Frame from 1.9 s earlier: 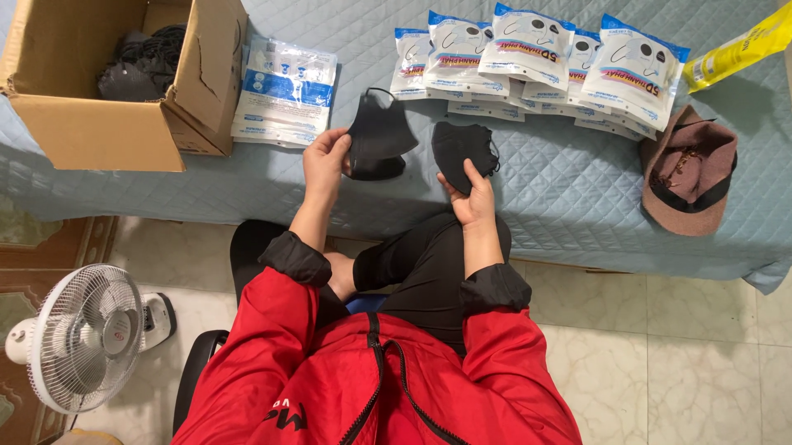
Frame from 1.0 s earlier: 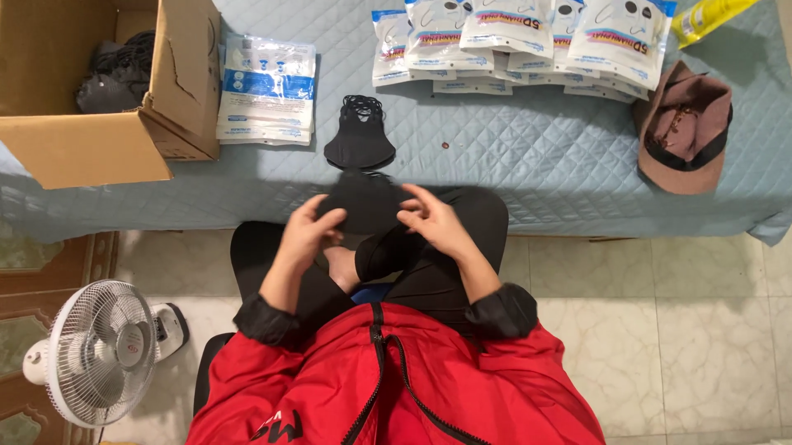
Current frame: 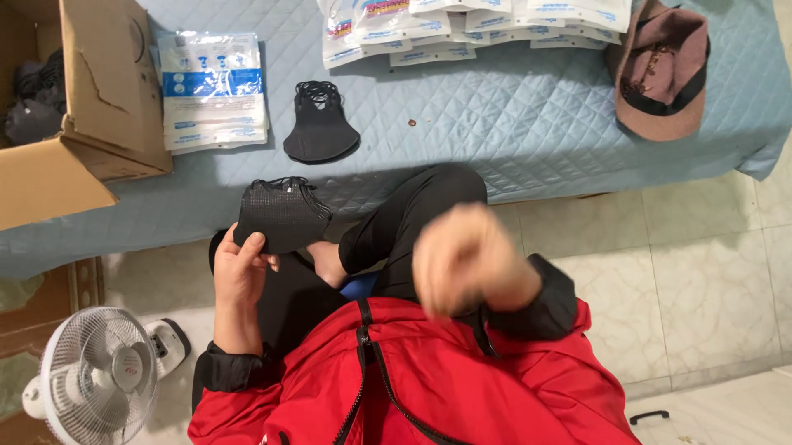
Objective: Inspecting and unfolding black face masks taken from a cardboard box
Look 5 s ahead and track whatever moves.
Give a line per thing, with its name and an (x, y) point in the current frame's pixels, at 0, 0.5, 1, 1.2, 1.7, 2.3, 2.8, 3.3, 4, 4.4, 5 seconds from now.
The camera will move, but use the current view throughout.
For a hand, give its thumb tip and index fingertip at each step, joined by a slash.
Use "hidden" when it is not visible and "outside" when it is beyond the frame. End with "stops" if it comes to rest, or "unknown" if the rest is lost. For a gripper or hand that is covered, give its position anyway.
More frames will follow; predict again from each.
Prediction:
stack of folded black masks: (282, 218) (274, 215) (282, 214) (272, 210) (281, 205) (286, 202) (289, 207) (278, 207) stops
left hand: (260, 234)/(257, 231) (253, 233)/(251, 227) (259, 234)/(257, 227) (251, 229)/(249, 223) (260, 220)/(255, 222) (267, 217)/(263, 219) (268, 222)/(267, 220) (259, 224)/(256, 228) stops
right hand: (440, 316)/(441, 310) (410, 118)/(409, 115) (408, 126)/(409, 124) (461, 102)/(463, 97) (670, 56)/(673, 49) (646, 71)/(648, 57) (622, 94)/(617, 92) (618, 86)/(619, 94) (622, 78)/(612, 75) (618, 83)/(616, 80) (648, 76)/(650, 71)

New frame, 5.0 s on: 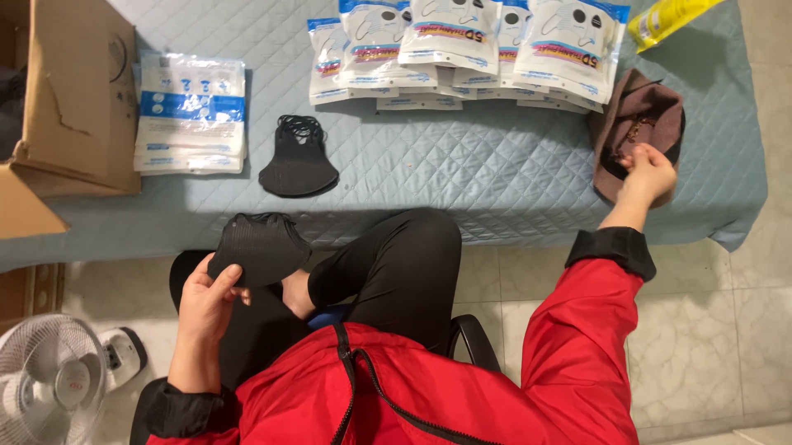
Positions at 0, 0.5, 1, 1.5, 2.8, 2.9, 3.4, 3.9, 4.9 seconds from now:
stack of folded black masks: (261, 250) (196, 255) (162, 289) (155, 295) (204, 275) (246, 257) (363, 203) (392, 168) (371, 182)
handful of small brown nuts: (625, 159) (511, 168) (391, 176) (263, 185) stops
left hand: (236, 267)/(236, 263) (172, 283)/(171, 274) (140, 317)/(138, 316) (136, 320)/(135, 319) (177, 301)/(173, 287) (212, 285)/(206, 265) (347, 221)/(335, 191) (322, 200)/(296, 134) (343, 189)/(338, 162)
right hand: (639, 147)/(641, 142) (501, 132)/(504, 126) (256, 206)/(252, 200) (258, 188)/(254, 186) (265, 207)/(274, 231) (302, 205)/(298, 233) (389, 188)/(362, 192) (422, 161)/(393, 163) (391, 171)/(370, 176)

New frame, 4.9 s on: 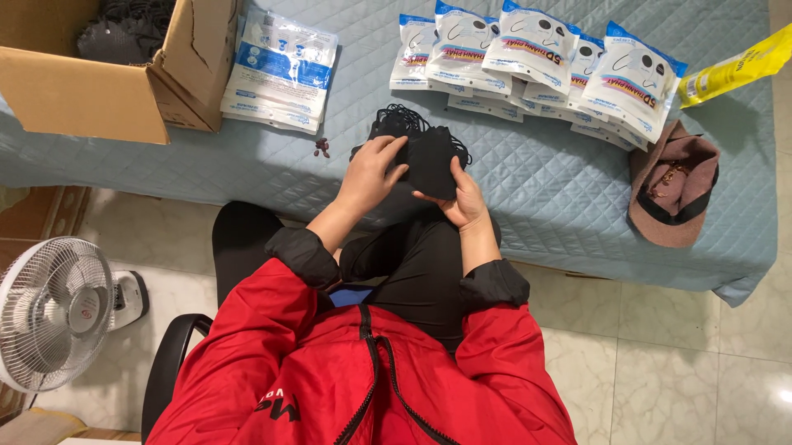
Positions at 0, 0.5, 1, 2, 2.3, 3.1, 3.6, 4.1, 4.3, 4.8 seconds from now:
stack of folded black masks: (432, 162) (431, 163) (430, 171) (477, 147) (448, 150) (419, 160) (441, 149) stops
black face mask: hidden hidden (412, 167) (405, 142) (399, 147) (384, 146) stops
left hand: (404, 164)/(407, 137) (402, 173)/(400, 150) (398, 168)/(393, 160) (372, 140)/(377, 130) (371, 147)/(374, 134) (388, 180)/(379, 128) (366, 160)/(359, 142) (331, 164)/(327, 156) (331, 157)/(329, 158) (363, 153)/(365, 154)
right hand: (454, 155)/(433, 156) (449, 157)/(431, 159) (443, 159)/(427, 164) (486, 151)/(484, 152) (461, 153)/(459, 153) (432, 161)/(425, 159) (454, 153)/(448, 150) stops

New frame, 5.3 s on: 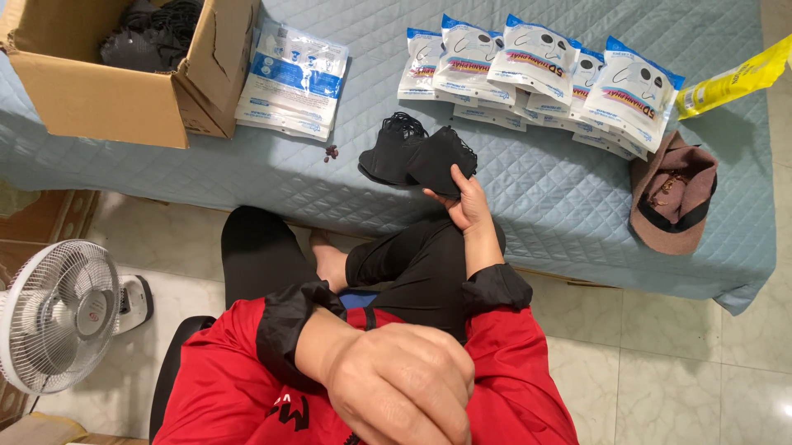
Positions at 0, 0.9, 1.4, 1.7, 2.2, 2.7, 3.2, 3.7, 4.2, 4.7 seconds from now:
stack of folded black masks: (442, 159) (438, 163) (434, 165) (442, 166) (464, 155) (448, 160) (435, 165) (442, 165) (452, 161) (458, 162)
black face mask: hidden hidden hidden (421, 156) (397, 150) (395, 152) stops
left hand: outside (414, 168)/(403, 135) (402, 168)/(400, 157) (397, 153)/(400, 145) (370, 157)/(373, 146) (368, 156)/(371, 147) (367, 155)/(371, 146) (366, 155)/(370, 146) (368, 156)/(369, 147) (366, 243)/(362, 245)
right hand: (453, 165)/(442, 163) (457, 163)/(441, 164) (451, 165)/(438, 166) (458, 162)/(445, 162) (477, 155)/(464, 153) (462, 159)/(451, 160) (447, 161)/(437, 165) (454, 161)/(445, 163) (465, 160)/(455, 161) (470, 160)/(459, 159)

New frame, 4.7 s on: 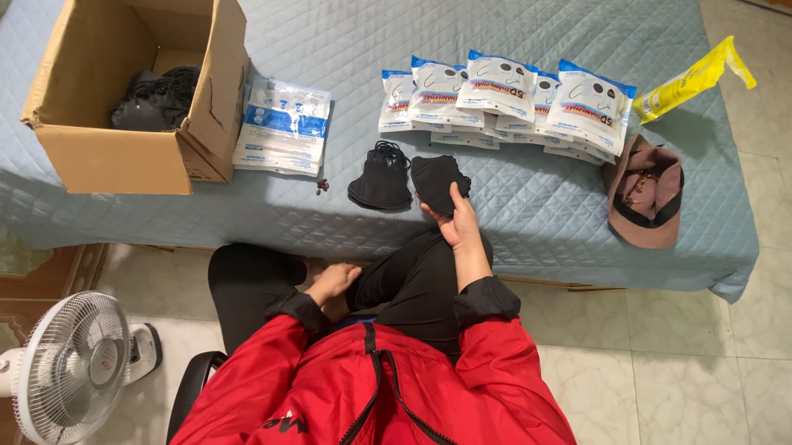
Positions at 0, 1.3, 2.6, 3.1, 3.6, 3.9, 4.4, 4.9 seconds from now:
stack of folded black masks: (438, 183) (457, 200) (426, 173) (430, 178) (436, 189) (433, 189) (417, 179) (391, 178)
left hand: (363, 268)/(360, 271) (364, 273)/(354, 279) (344, 251)/(326, 258) (345, 269)/(330, 281) (346, 276)/(335, 284) (356, 279)/(347, 286) (351, 278)/(339, 283) (343, 195)/(349, 186)
right hand: (449, 180)/(439, 181) (474, 197)/(456, 195) (441, 169)/(427, 170) (444, 175)/(431, 174) (446, 185)/(432, 185) (446, 184)/(432, 186) (434, 177)/(422, 178) (419, 168)/(401, 174)

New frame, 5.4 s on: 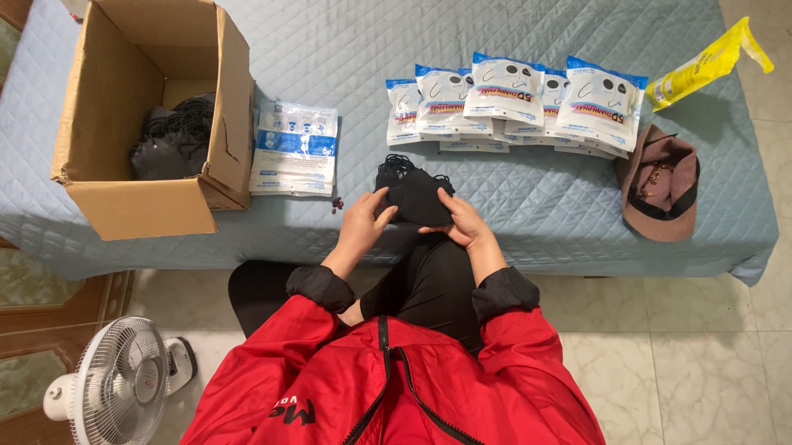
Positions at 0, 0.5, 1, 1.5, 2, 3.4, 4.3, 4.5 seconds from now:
stack of folded black masks: (420, 198) (421, 198) (424, 198) (469, 176) (433, 188) (432, 187) (422, 192) (421, 192)
black face mask: hidden hidden (417, 190) (410, 151) (397, 188) (393, 178) stops
left hand: (396, 209)/(388, 189) (401, 208)/(393, 194) (398, 208)/(396, 198) (378, 175)/(379, 165) (375, 204)/(374, 190) (397, 225)/(384, 184) (404, 204)/(394, 178) (403, 207)/(393, 188)
right hand: (439, 188)/(424, 196) (436, 191)/(424, 197) (435, 191)/(428, 189) (480, 177)/(473, 179) (445, 183)/(440, 185) (443, 185)/(438, 187) (435, 187)/(424, 192) (432, 189)/(422, 193)

